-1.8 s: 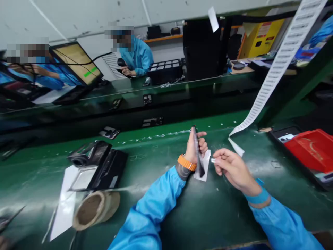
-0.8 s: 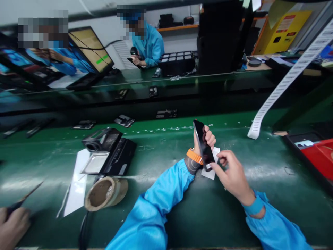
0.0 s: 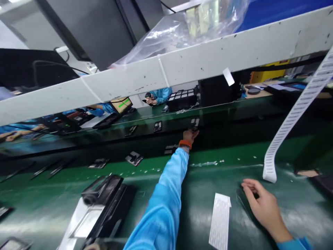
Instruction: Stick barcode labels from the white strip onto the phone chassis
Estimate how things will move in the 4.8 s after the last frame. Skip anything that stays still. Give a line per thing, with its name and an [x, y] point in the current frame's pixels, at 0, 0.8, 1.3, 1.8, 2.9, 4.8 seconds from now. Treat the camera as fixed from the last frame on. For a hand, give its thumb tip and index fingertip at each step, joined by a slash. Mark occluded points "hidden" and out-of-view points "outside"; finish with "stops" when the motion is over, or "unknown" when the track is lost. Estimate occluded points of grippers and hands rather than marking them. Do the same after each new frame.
black phone chassis: [195, 124] [183, 131] stops
black phone chassis: [171, 149] [178, 148] [247, 209] [234, 211] [231, 213] hidden
left hand: [200, 128]/[199, 128] [182, 154]/[180, 146] [248, 218]/[242, 181] [233, 181]/[232, 180] [235, 183]/[234, 180] unknown
right hand: [245, 187]/[244, 183] [245, 187]/[245, 185] [243, 190]/[240, 178] [244, 201]/[240, 193] [245, 209]/[246, 216] [258, 201]/[256, 203]

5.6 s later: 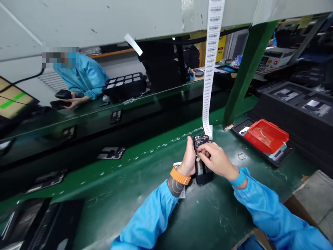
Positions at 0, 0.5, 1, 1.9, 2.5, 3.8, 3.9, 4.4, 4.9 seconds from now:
black phone chassis: [203, 160] [199, 156] [200, 143] [186, 178] [161, 169] [156, 168] [160, 165] [129, 117] [115, 119]
long white barcode label strip: [210, 64] [210, 64] [210, 64] [206, 66] [208, 77] stops
small white barcode label: hidden hidden hidden [205, 148] [175, 182] hidden hidden hidden hidden
left hand: [191, 134]/[212, 142] [184, 135]/[204, 139] [199, 123]/[213, 131] [175, 145]/[204, 149] [165, 147]/[172, 152] [157, 149]/[170, 145] unknown
right hand: [200, 153]/[198, 153] [221, 156]/[222, 161] [258, 128]/[258, 130] [210, 153]/[204, 154] [177, 181]/[184, 181] [177, 181]/[176, 169] [184, 168]/[182, 163] [188, 161]/[186, 160] [189, 161]/[186, 160]

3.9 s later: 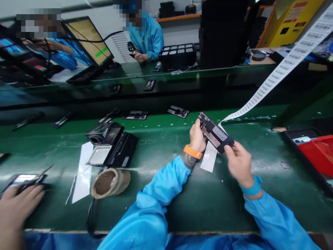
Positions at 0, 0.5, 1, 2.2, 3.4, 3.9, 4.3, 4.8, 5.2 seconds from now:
black phone chassis: [215, 133] [188, 74] [177, 77] stops
black phone chassis: [178, 111] [178, 111] [178, 111] [229, 150] [218, 141] [230, 150] [234, 153] [225, 135] [230, 117]
right hand: [224, 146]/[222, 141] [223, 143]/[221, 141] [224, 143]/[221, 141] [233, 139]/[234, 148] [230, 152]/[231, 157] [225, 149]/[219, 146] [226, 151]/[224, 153] [285, 146]/[283, 151] outside

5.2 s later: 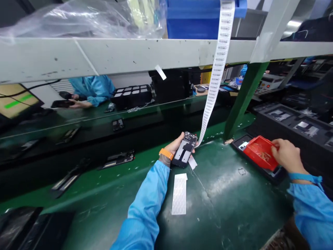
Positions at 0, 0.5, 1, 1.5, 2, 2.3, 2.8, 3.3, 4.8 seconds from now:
black phone chassis: [185, 149] [189, 179] [186, 180] [188, 180] [174, 176] [174, 177] [175, 177] [148, 174] [172, 199]
long white barcode label strip: [217, 69] [213, 84] [206, 95] [206, 98] [200, 110] stops
small white sticker sheet: [180, 194] [180, 194] [180, 194] [180, 194] [180, 194] [180, 194] [180, 194] [180, 192] [187, 190]
small white barcode label: hidden hidden [203, 162] [202, 162] [183, 192] [177, 203] [178, 202] hidden hidden
left hand: [182, 132]/[197, 140] [180, 157]/[201, 163] [183, 164]/[199, 163] [177, 155]/[199, 158] [174, 155]/[180, 160] [177, 156]/[181, 160] [177, 156]/[180, 162] [130, 159]/[150, 154] [173, 175]/[187, 173]
right hand: [270, 145]/[274, 149] [202, 160]/[202, 155] [206, 163]/[204, 162] [208, 165]/[206, 167] [184, 190]/[188, 191] [177, 200]/[181, 201] [177, 201]/[182, 201] [185, 179]/[185, 172] [195, 172]/[192, 175]

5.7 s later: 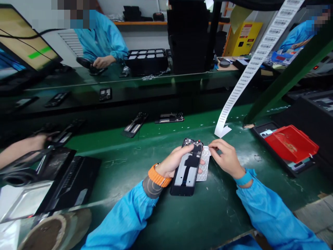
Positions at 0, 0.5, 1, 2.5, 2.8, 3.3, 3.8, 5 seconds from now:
black phone chassis: [187, 167] [187, 168] [187, 168] [187, 172] [190, 170] [197, 171] [203, 170] [195, 152]
small white sticker sheet: [203, 164] [205, 164] [206, 165] [219, 163] [214, 157] [212, 151] [209, 150] [214, 154]
left hand: [194, 144]/[203, 148] [191, 145]/[204, 147] [190, 145]/[204, 147] [175, 135]/[204, 137] [177, 135]/[205, 137] [198, 141]/[201, 157] [199, 141]/[205, 150] [185, 137]/[181, 132]
right hand: [212, 148]/[208, 149] [212, 147]/[210, 150] [214, 147]/[211, 149] [213, 149]/[210, 142] [212, 150]/[213, 155] [196, 164]/[202, 170] [195, 165]/[203, 172] [200, 162]/[202, 160]

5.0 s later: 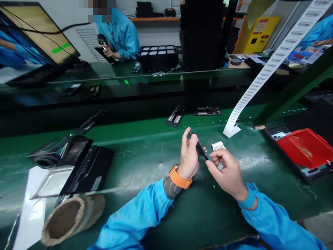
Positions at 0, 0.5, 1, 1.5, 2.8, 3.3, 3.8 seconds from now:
black phone chassis: [201, 149] [207, 153] [178, 115] [157, 86] stops
black phone chassis: [207, 111] [207, 111] [207, 111] [207, 111] [209, 155] [212, 153] [213, 157]
left hand: [195, 133]/[191, 128] [206, 138]/[210, 140] unknown
right hand: [209, 159]/[211, 157] [213, 163]/[212, 167] [248, 141]/[247, 141] [242, 142]/[239, 140] [217, 151]/[214, 143] [217, 150]/[213, 149] [219, 156]/[220, 161]

